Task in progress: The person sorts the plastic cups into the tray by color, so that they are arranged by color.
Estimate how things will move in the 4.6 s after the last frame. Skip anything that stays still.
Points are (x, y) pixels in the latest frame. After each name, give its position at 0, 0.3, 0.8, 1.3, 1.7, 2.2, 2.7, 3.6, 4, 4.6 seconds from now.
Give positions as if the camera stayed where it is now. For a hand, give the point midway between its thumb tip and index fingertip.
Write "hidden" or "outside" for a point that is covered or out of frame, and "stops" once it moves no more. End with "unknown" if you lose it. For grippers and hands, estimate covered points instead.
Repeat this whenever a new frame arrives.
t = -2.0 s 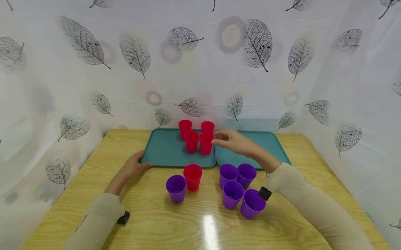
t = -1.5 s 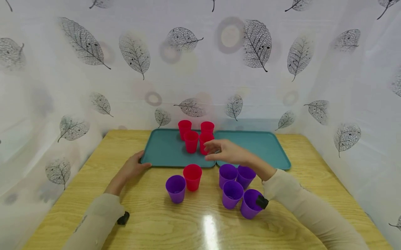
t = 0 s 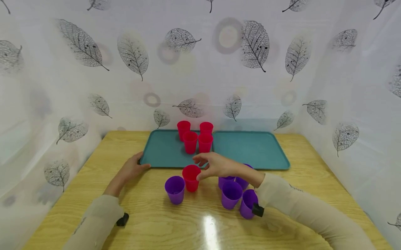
red plastic cup: (191, 178) (191, 178) (191, 178) (192, 179) (191, 178) (193, 163) (197, 154) (194, 154) stops
right hand: (194, 169) (194, 170) (192, 170) (191, 174) (190, 174) (191, 160) (196, 148) (193, 150) stops

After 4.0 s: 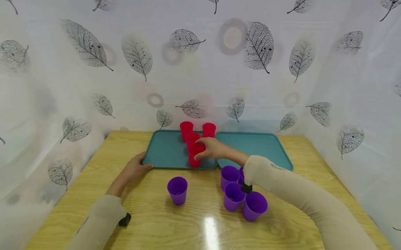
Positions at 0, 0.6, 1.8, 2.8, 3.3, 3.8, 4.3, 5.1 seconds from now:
left hand: (148, 158) (148, 158) (148, 158) (148, 158) (148, 158) (148, 158) (148, 158) (161, 163)
right hand: (195, 151) (196, 150) (242, 125) (280, 141) (287, 153) (285, 160) stops

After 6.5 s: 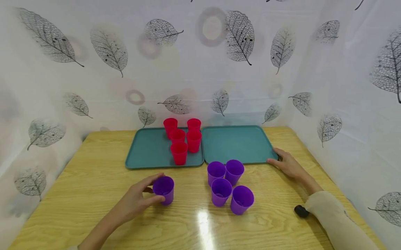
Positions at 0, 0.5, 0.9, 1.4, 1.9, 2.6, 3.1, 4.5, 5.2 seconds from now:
purple plastic cup: (164, 190) (168, 188) (176, 176) (190, 151) (206, 138) (216, 126) (220, 132) stops
left hand: (164, 185) (168, 183) (176, 171) (191, 147) (208, 131) (216, 120) (220, 127) (219, 133) (212, 166)

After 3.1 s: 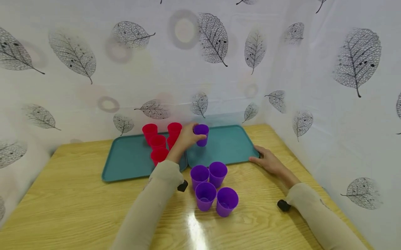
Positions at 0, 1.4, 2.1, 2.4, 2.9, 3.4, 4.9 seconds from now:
purple plastic cup: (199, 176) (199, 176) (199, 176) (199, 176) (199, 175) (197, 175) (199, 152)
left hand: (201, 130) (199, 136) (195, 170) (195, 174) (198, 175) (198, 173) (199, 148)

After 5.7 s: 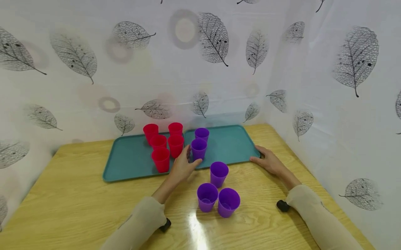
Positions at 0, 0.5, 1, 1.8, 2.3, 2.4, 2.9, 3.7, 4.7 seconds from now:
purple plastic cup: (219, 174) (219, 174) (219, 174) (219, 174) (219, 174) (219, 174) (220, 174) (225, 152) (229, 145)
left hand: (194, 152) (194, 159) (200, 166) (215, 166) (216, 168) (217, 168) (219, 170) (226, 149) (229, 140)

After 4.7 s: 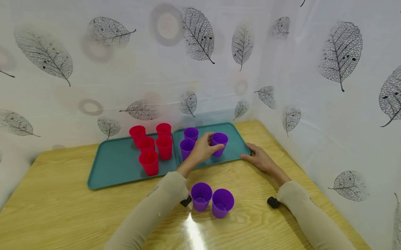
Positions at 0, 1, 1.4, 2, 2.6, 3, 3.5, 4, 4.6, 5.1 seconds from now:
purple plastic cup: (201, 197) (201, 197) (201, 197) (201, 197) (201, 197) (201, 197) (200, 197) (200, 197) (199, 194) (195, 171)
left hand: (219, 140) (216, 147) (209, 153) (203, 167) (199, 180) (200, 188) (203, 193) (203, 194) (202, 191) (199, 167)

